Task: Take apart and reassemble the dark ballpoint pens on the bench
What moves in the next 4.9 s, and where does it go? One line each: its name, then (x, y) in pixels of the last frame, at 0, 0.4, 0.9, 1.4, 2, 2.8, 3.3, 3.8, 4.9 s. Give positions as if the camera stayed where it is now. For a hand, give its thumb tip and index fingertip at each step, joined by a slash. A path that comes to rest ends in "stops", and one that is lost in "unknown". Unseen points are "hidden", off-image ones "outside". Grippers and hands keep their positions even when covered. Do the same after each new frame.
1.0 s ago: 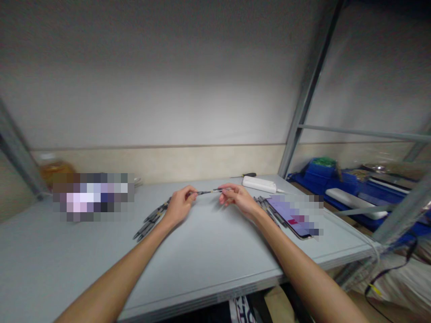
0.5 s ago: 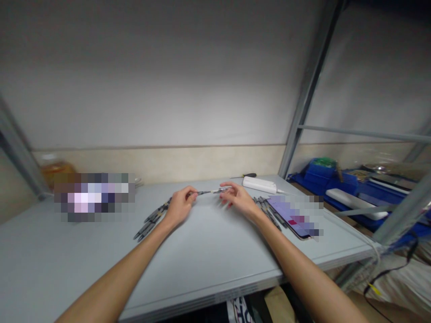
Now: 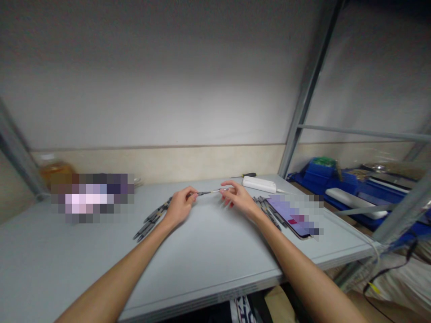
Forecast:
dark ballpoint pen: (209, 192) (209, 193) (211, 195) (209, 195) (212, 194) (234, 190) (233, 190) (233, 189) (246, 200)
left hand: (196, 195)/(198, 197) (197, 195)/(198, 198) (198, 196)/(199, 197) (198, 195)/(194, 205) (201, 196)/(200, 204) (207, 206)/(208, 209) (206, 207)/(207, 211) stops
right hand: (220, 190)/(220, 188) (223, 187)/(222, 200) (222, 187)/(223, 203) (218, 194)/(219, 199) (221, 187)/(225, 198) (236, 163)/(238, 175) (235, 164)/(239, 175) (234, 165)/(236, 174) (245, 198)/(243, 194)

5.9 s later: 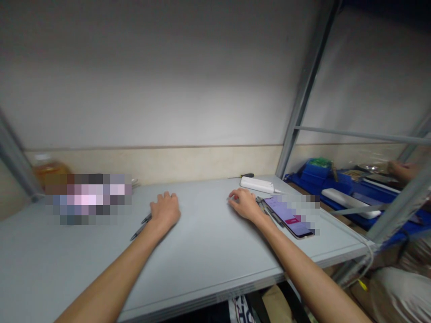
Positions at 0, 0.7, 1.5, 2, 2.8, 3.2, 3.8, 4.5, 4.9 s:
dark ballpoint pen: hidden hidden (197, 208) (210, 201) (216, 208) (215, 211) (213, 208) (213, 211) (211, 212)
left hand: (171, 205)/(173, 201) (169, 203)/(175, 198) (209, 206)/(205, 194) (206, 209)/(206, 199) (214, 210)/(211, 213) (215, 213)/(211, 216) (211, 209)/(208, 214) (205, 212)/(206, 216) (200, 216)/(204, 218)
right hand: (231, 200)/(230, 198) (230, 201)/(229, 200) (214, 213)/(208, 202) (219, 200)/(219, 199) (214, 210)/(219, 214) (216, 209)/(218, 210) (214, 210)/(216, 208) (213, 212)/(216, 214) (214, 208)/(214, 212)

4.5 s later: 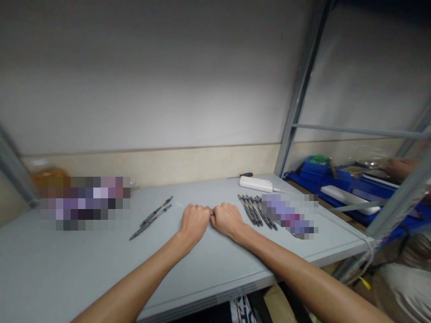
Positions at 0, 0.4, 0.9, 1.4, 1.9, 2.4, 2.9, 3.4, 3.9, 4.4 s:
dark ballpoint pen: (211, 213) (210, 213) (213, 208) (211, 204) (207, 203) (207, 203) (208, 198) (207, 195) (205, 195) (203, 192)
left hand: (204, 213)/(205, 217) (199, 217)/(203, 219) (211, 210)/(210, 210) (207, 206)/(209, 206) (200, 203)/(201, 206) (196, 199)/(196, 203) (195, 197)/(195, 200) (194, 190)/(192, 202) (189, 188)/(184, 208) (184, 187)/(180, 205)
right hand: (212, 214)/(216, 215) (212, 209)/(213, 213) (217, 204)/(220, 208) (215, 203)/(220, 204) (211, 206)/(213, 205) (213, 207)/(216, 203) (216, 205)/(217, 197) (221, 196)/(217, 189) (221, 195)/(218, 188) (226, 191)/(222, 185)

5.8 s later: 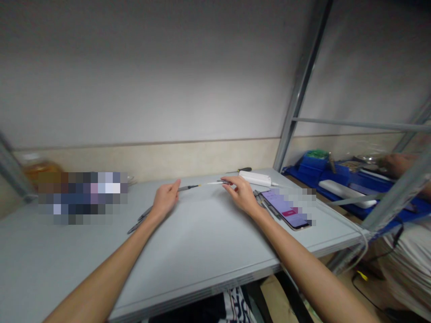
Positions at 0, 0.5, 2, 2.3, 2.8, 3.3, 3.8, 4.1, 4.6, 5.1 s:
dark ballpoint pen: (201, 186) (201, 186) (203, 190) (204, 193) (206, 195) (206, 190) (207, 191) (206, 195) (205, 195) (208, 192)
left hand: (180, 181)/(176, 199) (180, 181)/(176, 199) (187, 184)/(181, 202) (190, 187)/(183, 204) (193, 187)/(190, 195) (191, 187)/(189, 188) (193, 188)/(189, 189) (194, 190)/(190, 190) (193, 189)/(188, 192) (195, 191)/(191, 193)
right hand: (224, 185)/(221, 180) (224, 186)/(221, 181) (219, 190)/(216, 185) (217, 194)/(214, 189) (216, 196)/(217, 201) (215, 196)/(216, 187) (216, 194)/(216, 190) (217, 193)/(219, 205) (217, 198)/(215, 200) (217, 197)/(214, 191)

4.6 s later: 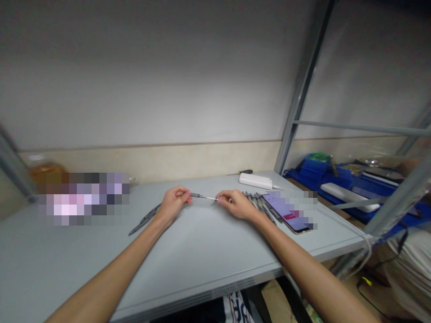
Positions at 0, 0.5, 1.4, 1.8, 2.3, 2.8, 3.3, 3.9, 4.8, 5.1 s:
dark ballpoint pen: (207, 197) (209, 195) (210, 199) (211, 201) (210, 196) (242, 195) (248, 198) (248, 198) (237, 200) (239, 199)
left hand: (194, 191)/(190, 194) (196, 193)/(193, 195) (198, 199)/(204, 201) (201, 201)/(206, 204) (203, 199)/(206, 200) (209, 210)/(209, 213) (207, 210)/(207, 216) stops
right hand: (218, 201)/(216, 202) (218, 200)/(215, 193) (218, 199)/(215, 204) (219, 199)/(217, 206) (220, 192)/(221, 199) (256, 172)/(252, 175) (257, 175)/(260, 183) (256, 173)/(258, 182) (232, 190)/(228, 182) (233, 196)/(233, 188)

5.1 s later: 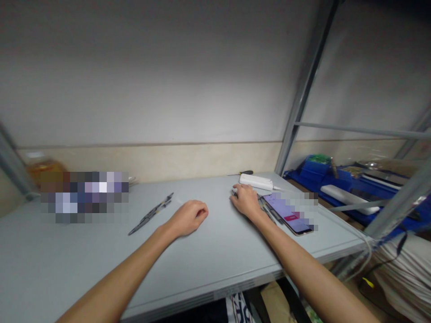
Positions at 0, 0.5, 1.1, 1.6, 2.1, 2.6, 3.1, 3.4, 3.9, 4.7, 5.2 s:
dark ballpoint pen: (149, 217) (149, 217) (149, 217) (149, 217) (149, 221) (185, 212) (204, 203) (209, 198) (214, 205) (208, 214) (214, 204)
left hand: (207, 212)/(206, 218) (208, 213)/(206, 219) (202, 207)/(202, 211) (174, 206)/(179, 201) (172, 205)/(180, 201) (197, 206)/(201, 206) (204, 207)/(207, 204) (200, 200)/(203, 200) (204, 211)/(212, 207) (205, 219)/(206, 224) (212, 206)/(210, 211)
right hand: (233, 196)/(234, 188) (237, 196)/(235, 193) (236, 195)/(237, 190) (233, 194)/(234, 189) (233, 194)/(233, 191) (225, 197)/(224, 194) (216, 198)/(216, 199) (216, 198)/(216, 193) (214, 205)/(217, 207) (211, 208)/(212, 209) (217, 199)/(220, 203)

